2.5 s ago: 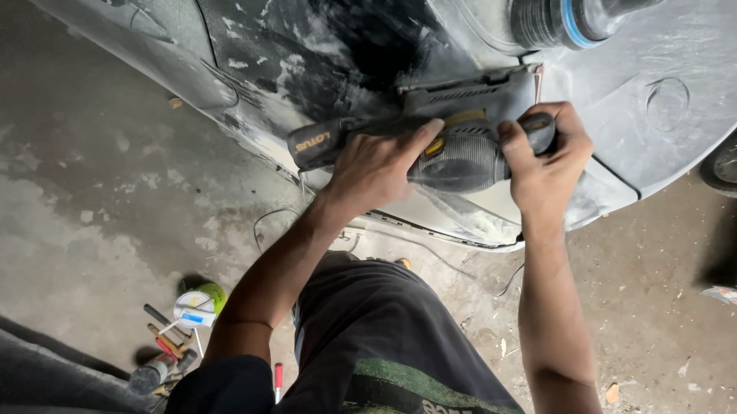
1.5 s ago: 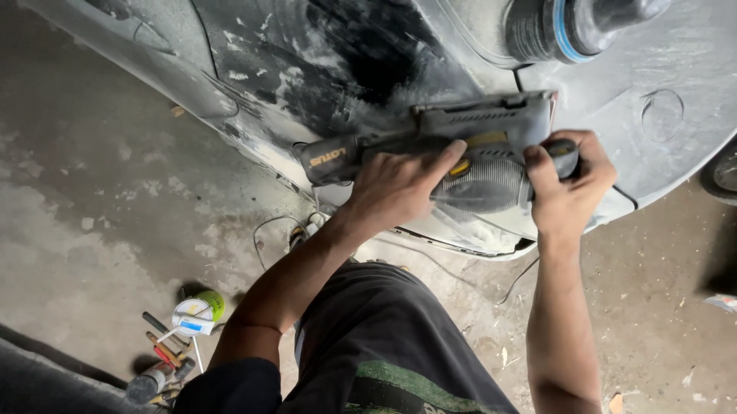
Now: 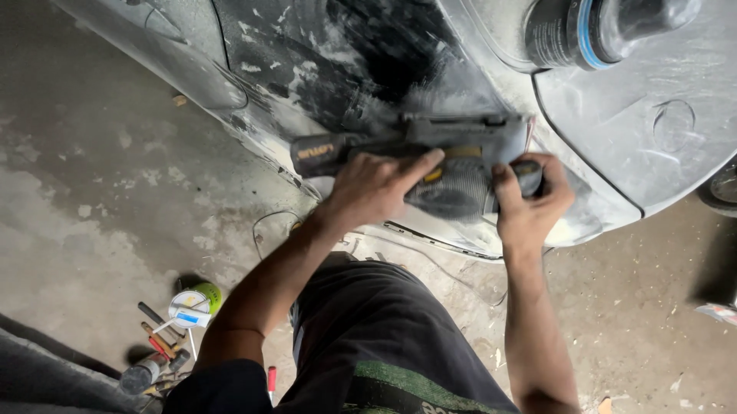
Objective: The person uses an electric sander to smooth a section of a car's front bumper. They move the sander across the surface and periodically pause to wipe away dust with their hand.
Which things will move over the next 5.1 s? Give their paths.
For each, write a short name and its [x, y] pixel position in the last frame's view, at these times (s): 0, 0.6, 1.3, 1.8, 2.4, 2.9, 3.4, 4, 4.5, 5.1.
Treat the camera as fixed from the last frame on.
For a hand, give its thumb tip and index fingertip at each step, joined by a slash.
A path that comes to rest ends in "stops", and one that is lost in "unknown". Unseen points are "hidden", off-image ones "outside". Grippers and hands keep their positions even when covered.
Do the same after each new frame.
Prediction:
gray and black electric sander: [438, 167] [450, 174] [460, 161] [448, 141] [428, 104] [437, 213] [495, 264] [505, 286] [506, 298] [496, 302]
left hand: [415, 198]/[438, 152] [420, 195]/[455, 163] [429, 189]/[461, 155] [416, 179]/[447, 133] [397, 132]/[424, 93] [413, 224]/[439, 206] [435, 138]/[402, 79] [484, 206]/[490, 166] [506, 162]/[503, 122] [390, 144]/[373, 110]
right hand: [501, 167]/[514, 167] [522, 179]/[531, 176] [528, 172]/[538, 173] [515, 148]/[526, 147] [499, 99]/[516, 98] [493, 219]/[501, 218] [522, 279]/[537, 276] [529, 301]/[544, 299] [532, 315]/[547, 313] [520, 317]/[535, 315]

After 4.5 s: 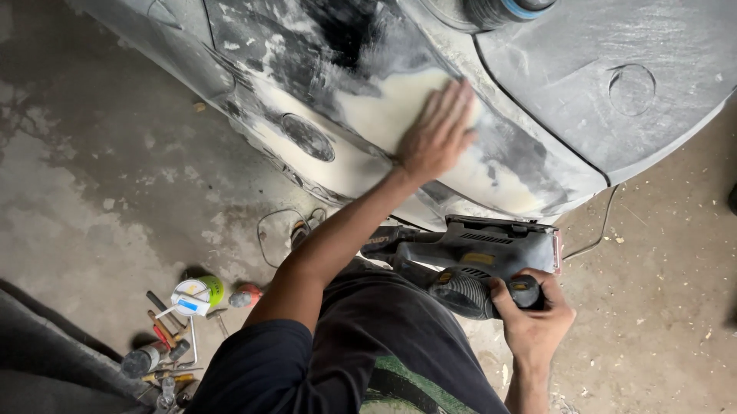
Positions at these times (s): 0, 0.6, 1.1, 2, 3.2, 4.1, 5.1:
gray and black electric sander: [472, 265] [462, 269] [443, 262] [451, 266] [461, 272] [461, 274] [461, 279]
left hand: [474, 131]/[465, 89] [366, 125]/[348, 91] [431, 176]/[430, 144] [355, 131]/[342, 102] [497, 191]/[512, 158] [431, 185]/[448, 166] [489, 226]/[507, 202]
right hand: [498, 281]/[515, 280] [485, 283]/[502, 281] [466, 276]/[482, 270] [471, 280]/[486, 276] [473, 293]/[492, 288] [471, 292]/[490, 287] [472, 298]/[490, 295]

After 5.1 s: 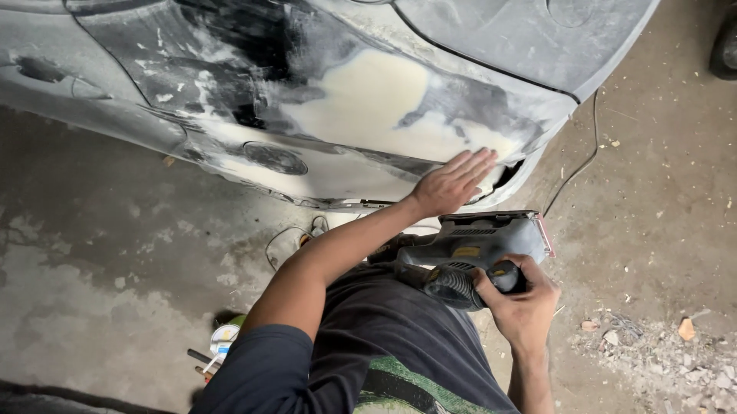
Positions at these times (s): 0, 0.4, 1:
left hand: [482, 187]/[491, 157] [484, 143]/[491, 102] unknown

